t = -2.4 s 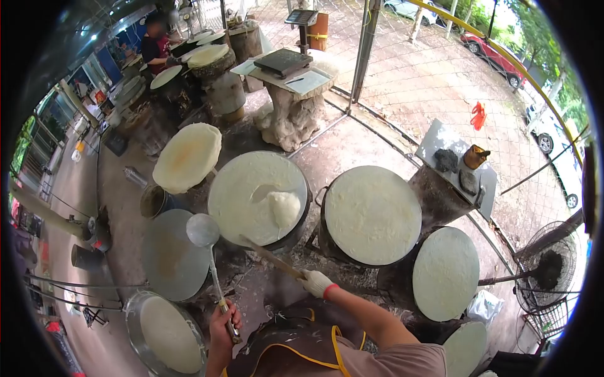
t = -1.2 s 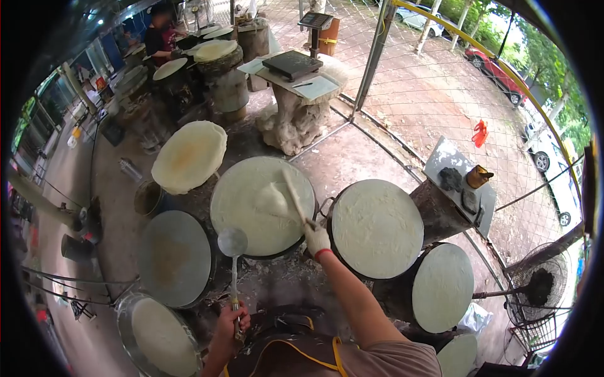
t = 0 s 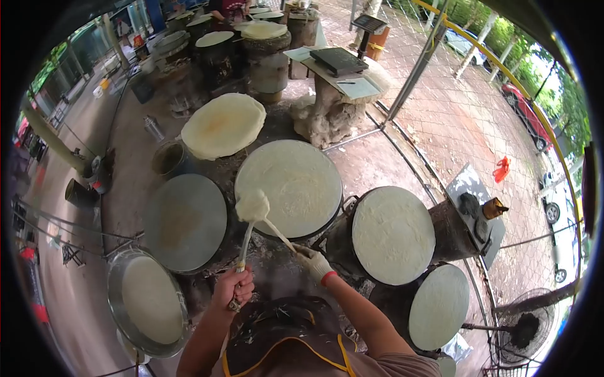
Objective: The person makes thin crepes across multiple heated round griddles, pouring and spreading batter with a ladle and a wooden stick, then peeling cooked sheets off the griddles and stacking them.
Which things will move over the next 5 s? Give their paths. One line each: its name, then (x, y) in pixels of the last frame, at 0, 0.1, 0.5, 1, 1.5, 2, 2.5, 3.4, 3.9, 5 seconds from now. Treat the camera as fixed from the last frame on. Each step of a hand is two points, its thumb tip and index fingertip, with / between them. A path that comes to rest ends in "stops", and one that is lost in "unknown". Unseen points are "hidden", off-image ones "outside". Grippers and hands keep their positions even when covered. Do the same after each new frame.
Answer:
long-handled metal ladle: (245, 245) (232, 255) (171, 214) (171, 206) (147, 209) (135, 229) (124, 243) (125, 281) (127, 295) (130, 334)
flat wooden spreading stick: (288, 243) (291, 243) (248, 229) (198, 226) (196, 227) (168, 225) (182, 221) (180, 221) (186, 236) (161, 289)
left hand: (243, 272)/(247, 270) (232, 281)/(236, 279) (184, 254)/(184, 252) (167, 233)/(164, 222) (142, 240)/(139, 227) (126, 261)/(126, 245) (128, 274)/(122, 262) (140, 297)/(138, 291) (145, 309)/(141, 304) (143, 353)/(142, 346)
right hand: (300, 255)/(299, 244) (298, 259)/(297, 246) (253, 244)/(254, 234) (196, 232)/(201, 228) (190, 235)/(197, 230) (172, 233)/(176, 231) (184, 229)/(188, 227) (187, 222)/(187, 222) (199, 224)/(203, 228) (160, 291)/(163, 291)

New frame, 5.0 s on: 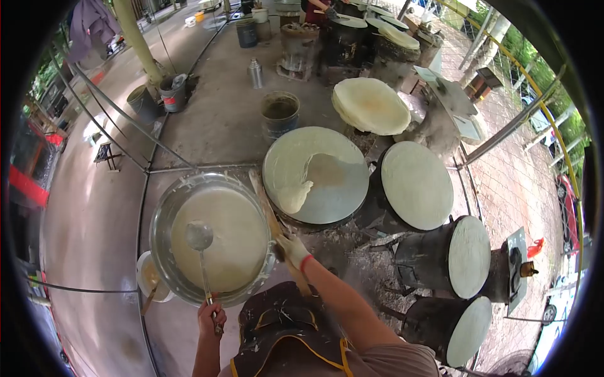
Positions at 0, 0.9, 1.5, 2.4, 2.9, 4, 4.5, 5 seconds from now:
long-handled metal ladle: (205, 275) (199, 282) (282, 270) (302, 252) (279, 249) (286, 240) (308, 247) (318, 242)
flat wooden spreading stick: (277, 233) (315, 244) (352, 235) (370, 172) (357, 188) (352, 195) (356, 169) (355, 198)
left hand: (214, 305)/(215, 295) (206, 315)/(209, 304) (293, 305)/(293, 294) (313, 289)/(311, 279) (286, 284)/(286, 273) (296, 273)/(295, 265) (320, 277)/(316, 270) (329, 265)/(329, 268)
right hand: (279, 235)/(277, 236) (309, 247)/(307, 251) (354, 249)/(353, 253) (378, 189)/(380, 187) (364, 205)/(363, 199) (354, 199)/(354, 195) (364, 175)/(364, 172) (366, 201)/(360, 198)

